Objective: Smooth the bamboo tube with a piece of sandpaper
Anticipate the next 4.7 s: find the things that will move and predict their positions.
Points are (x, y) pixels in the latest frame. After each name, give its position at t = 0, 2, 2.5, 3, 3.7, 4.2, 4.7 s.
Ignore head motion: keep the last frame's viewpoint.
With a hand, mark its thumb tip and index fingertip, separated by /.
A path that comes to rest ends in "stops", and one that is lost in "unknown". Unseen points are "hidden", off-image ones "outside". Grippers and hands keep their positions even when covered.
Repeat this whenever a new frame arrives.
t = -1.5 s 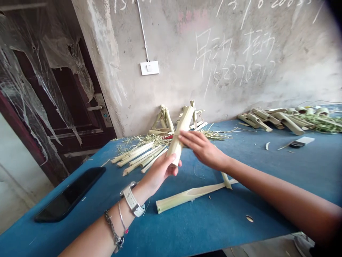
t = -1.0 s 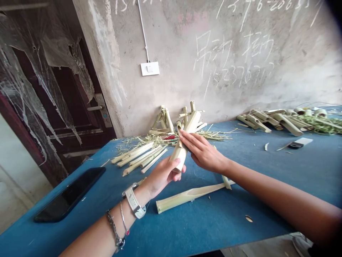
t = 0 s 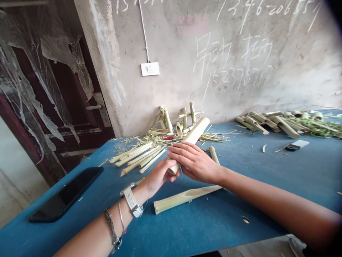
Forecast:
thick bamboo tube: (189, 143) (194, 144) (193, 147) (197, 138) (202, 131) (202, 134) (204, 131)
tapered split bamboo strip: (190, 195) (190, 195) (190, 195) (190, 195) (167, 141) hidden hidden
short thin bamboo stick: (216, 160) (216, 160) (216, 160) (216, 160) (216, 160) (218, 163) (173, 155)
right hand: (182, 161)/(170, 150) (209, 140)/(201, 132) (208, 141)/(202, 133) (214, 136)/(209, 130) (221, 132)/(217, 125) (220, 133)/(215, 127) (221, 132)/(218, 126)

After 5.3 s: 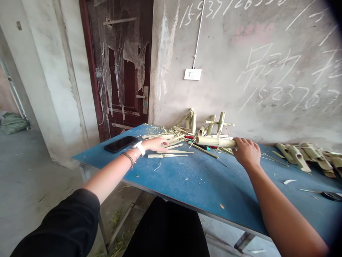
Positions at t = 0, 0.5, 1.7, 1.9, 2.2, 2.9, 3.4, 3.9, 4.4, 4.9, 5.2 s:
thick bamboo tube: (218, 142) (215, 143) (203, 140) (202, 137) (202, 146) (200, 147) (200, 151) stops
left hand: (169, 152)/(169, 147) (161, 157)/(163, 155) unknown
right hand: (234, 146)/(233, 141) (232, 147)/(230, 140) (203, 144)/(197, 136) (210, 140)/(200, 130) (197, 151)/(186, 142) (201, 153)/(192, 143) (195, 158)/(188, 147) (201, 155)/(195, 145) (206, 154)/(198, 145) (202, 154)/(194, 146) (199, 154)/(191, 146)

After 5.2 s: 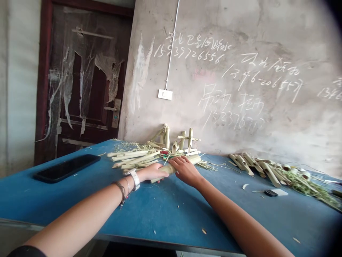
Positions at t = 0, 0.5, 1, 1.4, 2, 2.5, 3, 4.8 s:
thick bamboo tube: (175, 166) (175, 167) (176, 167) (176, 167) (178, 169) (178, 170) (177, 169) (171, 174)
right hand: (176, 170)/(167, 163) (176, 172)/(167, 163) (173, 174)/(165, 165) (180, 172)/(174, 161) (173, 177)/(167, 166) (179, 177)/(173, 165) (180, 176)/(174, 164) (185, 182)/(182, 176)

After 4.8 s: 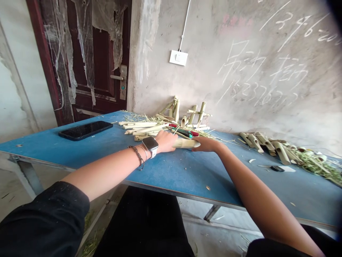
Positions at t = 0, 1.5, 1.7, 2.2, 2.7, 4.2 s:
right hand: (192, 151)/(189, 146) (192, 152)/(185, 144) (182, 155)/(172, 138) (183, 153)/(175, 137) (184, 151)/(175, 138) (185, 148)/(182, 138)

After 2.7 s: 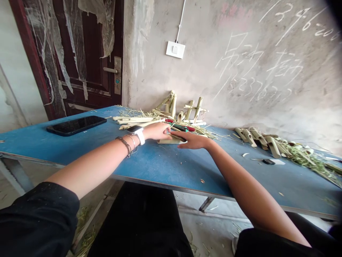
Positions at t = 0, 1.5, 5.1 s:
right hand: (179, 147)/(171, 133) (181, 144)/(178, 133) (183, 146)/(178, 133)

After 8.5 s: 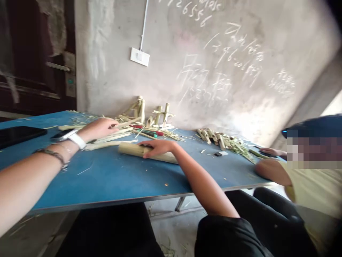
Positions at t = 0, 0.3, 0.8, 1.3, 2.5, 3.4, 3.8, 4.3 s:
short thin bamboo stick: (124, 124) (120, 117) (123, 131) (116, 115) (118, 128) (114, 119) (118, 117) (117, 107)
left hand: (121, 129)/(120, 130) (121, 118)/(120, 122) (120, 134)/(116, 136) (110, 122)/(104, 124) (118, 130)/(117, 133) (114, 105)/(116, 104) (123, 128)/(121, 130) (118, 125)/(111, 132)

